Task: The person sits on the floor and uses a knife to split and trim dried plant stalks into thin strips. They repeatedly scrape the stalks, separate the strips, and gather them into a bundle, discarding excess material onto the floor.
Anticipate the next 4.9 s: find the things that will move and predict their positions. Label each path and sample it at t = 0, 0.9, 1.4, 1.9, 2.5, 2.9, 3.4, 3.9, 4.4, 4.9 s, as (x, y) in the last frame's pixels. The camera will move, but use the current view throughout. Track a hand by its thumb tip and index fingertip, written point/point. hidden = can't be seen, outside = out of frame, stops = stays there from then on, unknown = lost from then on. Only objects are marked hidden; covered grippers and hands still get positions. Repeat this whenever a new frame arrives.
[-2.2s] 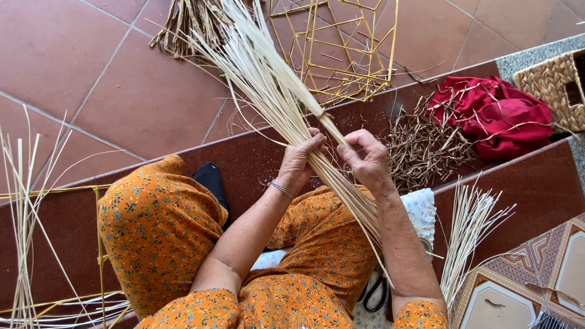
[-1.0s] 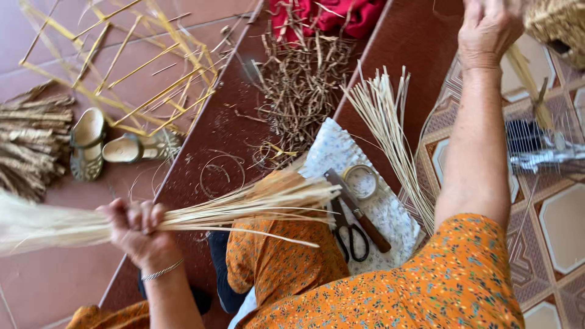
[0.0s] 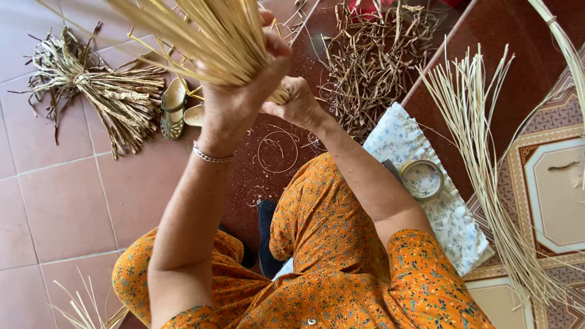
large bundle of pale strips: (239, 59) (241, 80) (199, 87) (157, 97) (170, 81) (230, 59) (261, 73) (252, 63) (231, 55) (146, 30)
short brown dried stalk strip: hidden hidden hidden hidden (354, 76) (326, 46) (236, 49) (272, 57) (308, 64) (348, 72)
left hand: (281, 66)/(266, 28) (283, 95)/(260, 65) (230, 93)/(222, 83) (183, 88)/(184, 98) (200, 89)/(190, 67) (223, 74)/(224, 70) (254, 74)/(260, 69) (231, 61)/(256, 87) (245, 75)/(247, 71) (163, 20)/(163, 19)
right hand: (261, 104)/(266, 101) (259, 119)/(261, 109) (219, 156)/(220, 153) (307, 108)/(311, 106) (370, 83)/(361, 81) (332, 65)/(333, 61) (279, 85)/(275, 78) (290, 75)/(284, 67) (322, 74)/(308, 90) (362, 87)/(349, 92)

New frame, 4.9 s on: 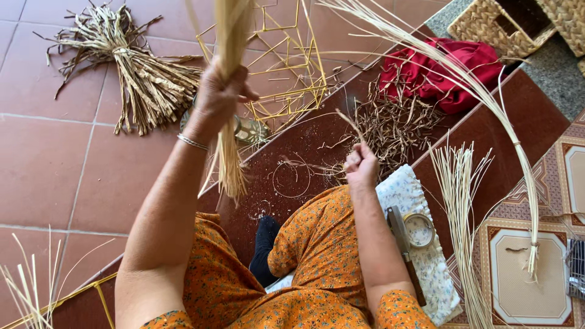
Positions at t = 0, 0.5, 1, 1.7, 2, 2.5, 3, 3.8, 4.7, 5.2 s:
large bundle of pale strips: (229, 73) (60, 56) (288, 99) (297, 112) (293, 144) (305, 164) (318, 142) (345, 127) (287, 118) (298, 124)
short brown dried stalk strip: (356, 133) (444, 143) (404, 108) (285, 92) (312, 123) (328, 160) (346, 133) (346, 118) (265, 105) (251, 125)
left hand: (244, 69)/(243, 68) (64, 22)/(68, 23) (297, 103)/(289, 102) (307, 120)/(292, 113) (311, 135)/(301, 136) (322, 168)/(320, 164) (343, 140)/(337, 142) (352, 124)/(342, 131) (275, 122)/(275, 126) (267, 132)/(267, 128)
right hand: (366, 145)/(356, 147) (441, 147)/(435, 146) (399, 125)/(396, 120) (317, 146)/(313, 139) (313, 132)/(317, 126) (334, 148)/(334, 149) (354, 122)/(362, 114) (339, 145)/(336, 148) (292, 143)/(292, 119) (279, 144)/(271, 128)

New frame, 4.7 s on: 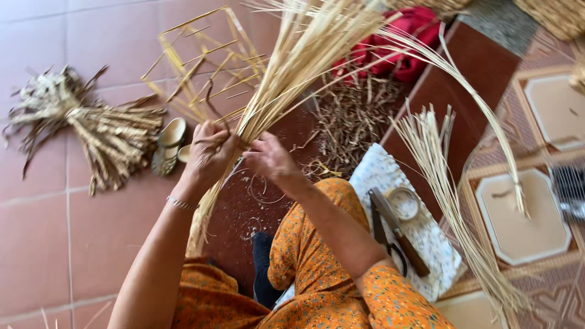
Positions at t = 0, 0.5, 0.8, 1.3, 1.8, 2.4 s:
large bundle of pale strips: (245, 133) (257, 136) (262, 137) (261, 141) (260, 148) (250, 151)
short brown dried stalk strip: (222, 123) (209, 145) (209, 147) (233, 158) (231, 169) (230, 175)
left hand: (234, 139)/(236, 142) (227, 150)/(227, 145) (223, 151)/(223, 151) (235, 165)/(234, 142) (226, 170)/(224, 167) (227, 176)/(223, 173)
right hand: (251, 156)/(250, 132) (240, 159)/(231, 144) (235, 159)/(232, 160) (234, 168)/(231, 167) (237, 172)/(235, 164) (232, 168)/(227, 168)

